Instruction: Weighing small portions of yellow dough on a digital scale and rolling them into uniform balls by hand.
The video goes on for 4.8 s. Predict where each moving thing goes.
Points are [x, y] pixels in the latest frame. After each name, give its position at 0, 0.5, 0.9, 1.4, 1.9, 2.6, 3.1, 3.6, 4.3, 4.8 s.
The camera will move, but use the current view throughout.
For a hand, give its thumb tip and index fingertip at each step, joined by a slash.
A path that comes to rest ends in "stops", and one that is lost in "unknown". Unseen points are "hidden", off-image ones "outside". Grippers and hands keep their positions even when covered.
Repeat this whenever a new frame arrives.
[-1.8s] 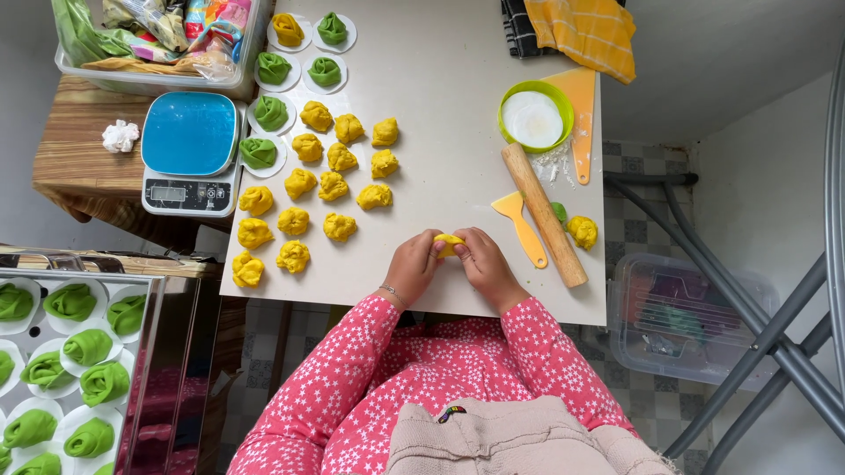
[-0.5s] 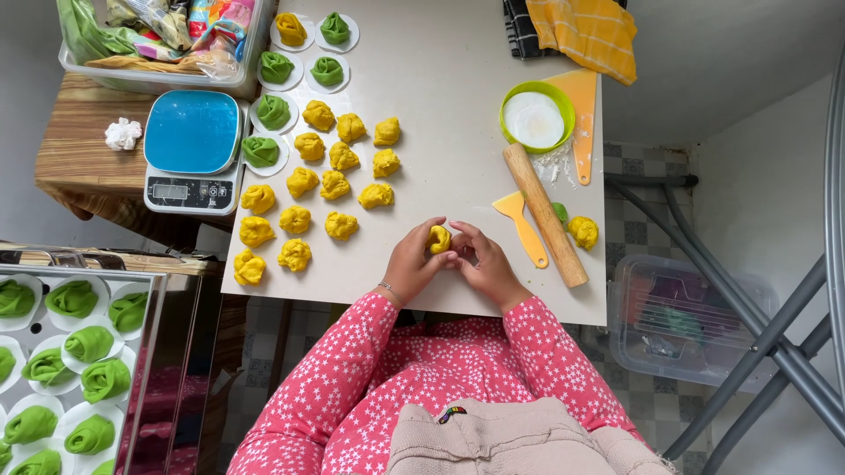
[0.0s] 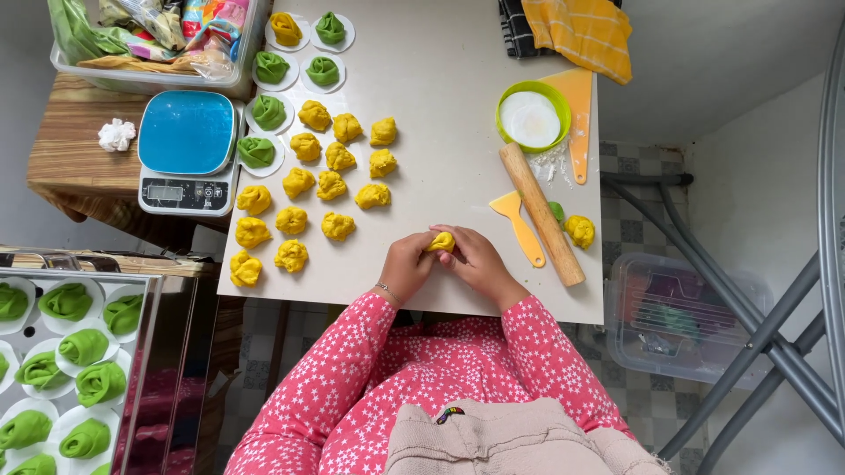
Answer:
left hand: [440, 249]/[444, 243] [446, 256]/[447, 238] [437, 245]/[441, 227] [443, 245]/[446, 235] [455, 255]/[447, 240] [441, 248]/[446, 238] [458, 260]/[451, 236] [448, 245]/[448, 232] stops
right hand: [438, 257]/[431, 224] [444, 249]/[440, 228] [444, 248]/[444, 225] [442, 253]/[440, 231] [464, 235]/[453, 240] [449, 258]/[441, 220] [458, 244]/[448, 231] [437, 262]/[448, 215] [438, 258]/[438, 230] [446, 257]/[442, 223]

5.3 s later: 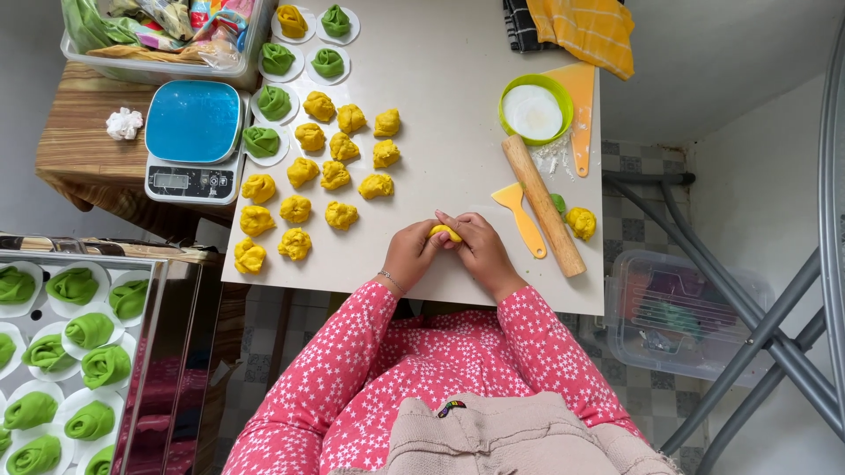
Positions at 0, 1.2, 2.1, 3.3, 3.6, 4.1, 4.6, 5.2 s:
left hand: [445, 231]/[446, 228] [433, 235]/[442, 223] [446, 234]/[435, 229] [441, 230]/[436, 230] [447, 229]/[441, 233] [461, 246]/[448, 232] [446, 235]/[449, 223] [446, 229]/[438, 239]
right hand: [446, 239]/[438, 214] [440, 251]/[442, 213] [446, 242]/[447, 220] [440, 261]/[445, 210] [439, 248]/[445, 214] [459, 233]/[460, 233] [449, 231]/[452, 234] [439, 249]/[441, 214]

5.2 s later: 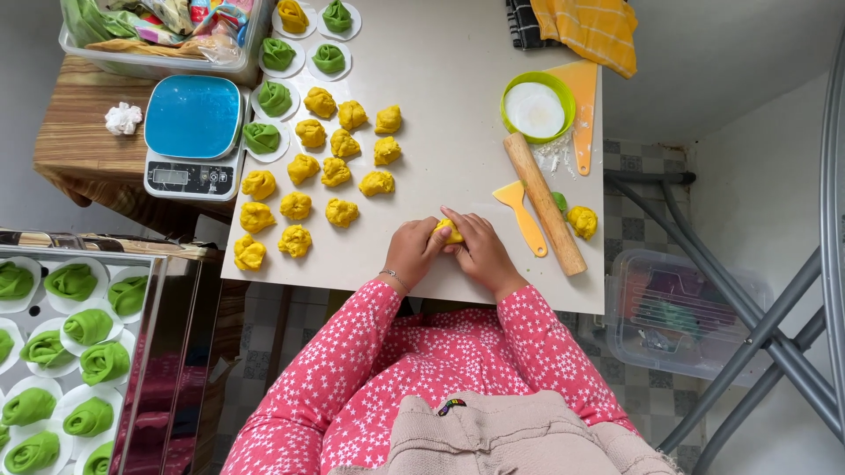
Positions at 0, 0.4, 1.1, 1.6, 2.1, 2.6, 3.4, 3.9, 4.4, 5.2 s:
left hand: [447, 227]/[439, 237] [463, 241]/[454, 217] [440, 232]/[436, 231] [449, 227]/[445, 204] [446, 234]/[445, 223] [441, 226]/[437, 208] [438, 224]/[439, 208] [441, 226]/[450, 217] [448, 235]/[446, 218] [446, 226]/[451, 222]
right hand: [441, 247]/[443, 212] [456, 230]/[458, 231] [442, 238]/[448, 211] [456, 229]/[453, 216] [449, 231]/[450, 227] [451, 233]/[450, 210] [456, 232]/[447, 211] [440, 256]/[447, 216] [440, 242]/[444, 210] [443, 242]/[445, 213]

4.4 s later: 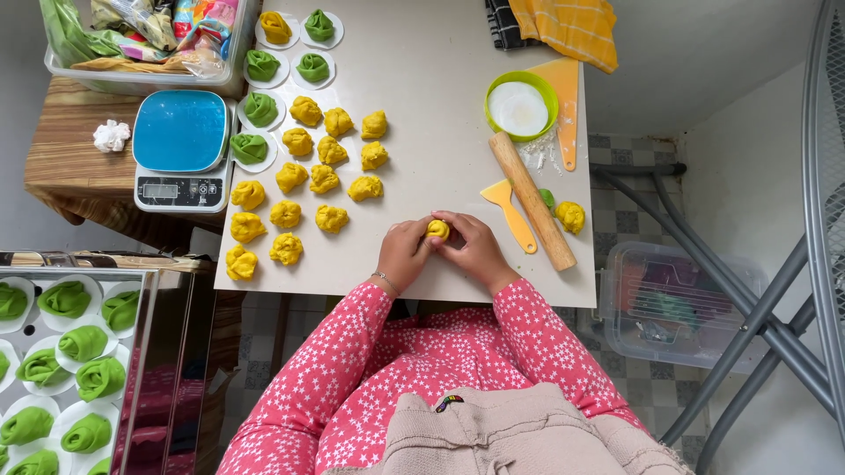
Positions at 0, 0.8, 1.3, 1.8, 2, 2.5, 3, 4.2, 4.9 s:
right hand: [429, 243]/[432, 211] [432, 243]/[433, 214] [437, 237]/[442, 222] [448, 226]/[447, 228] [448, 227]/[440, 218] [441, 234]/[433, 208] [436, 239]/[435, 217] [436, 237]/[434, 211] [439, 233]/[432, 216]

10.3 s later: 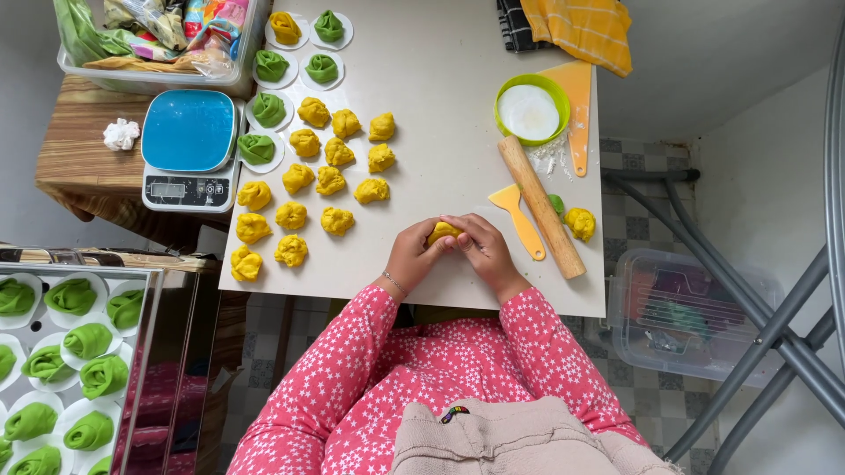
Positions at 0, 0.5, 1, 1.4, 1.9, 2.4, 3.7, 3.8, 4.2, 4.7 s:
yellow dough portion: [444, 232] [447, 232] [450, 238] [451, 242] [449, 233] [447, 240] [457, 238] [459, 239] [450, 237] [452, 234]
left hand: [453, 237]/[450, 223] [446, 231]/[451, 227] [462, 254]/[460, 225] [456, 254]/[456, 235] [454, 248]/[450, 226] [439, 240]/[445, 233] [448, 233]/[450, 246] [453, 237]/[450, 249] [455, 247]/[450, 240] [451, 239]/[448, 243]
right hand: [457, 234]/[442, 218] [447, 242]/[440, 214] [448, 241]/[445, 210] [448, 239]/[442, 226] [453, 244]/[448, 210] [432, 257]/[436, 213] [452, 232]/[445, 227] [457, 228]/[447, 230] [478, 235]/[438, 217] [453, 248]/[439, 221]

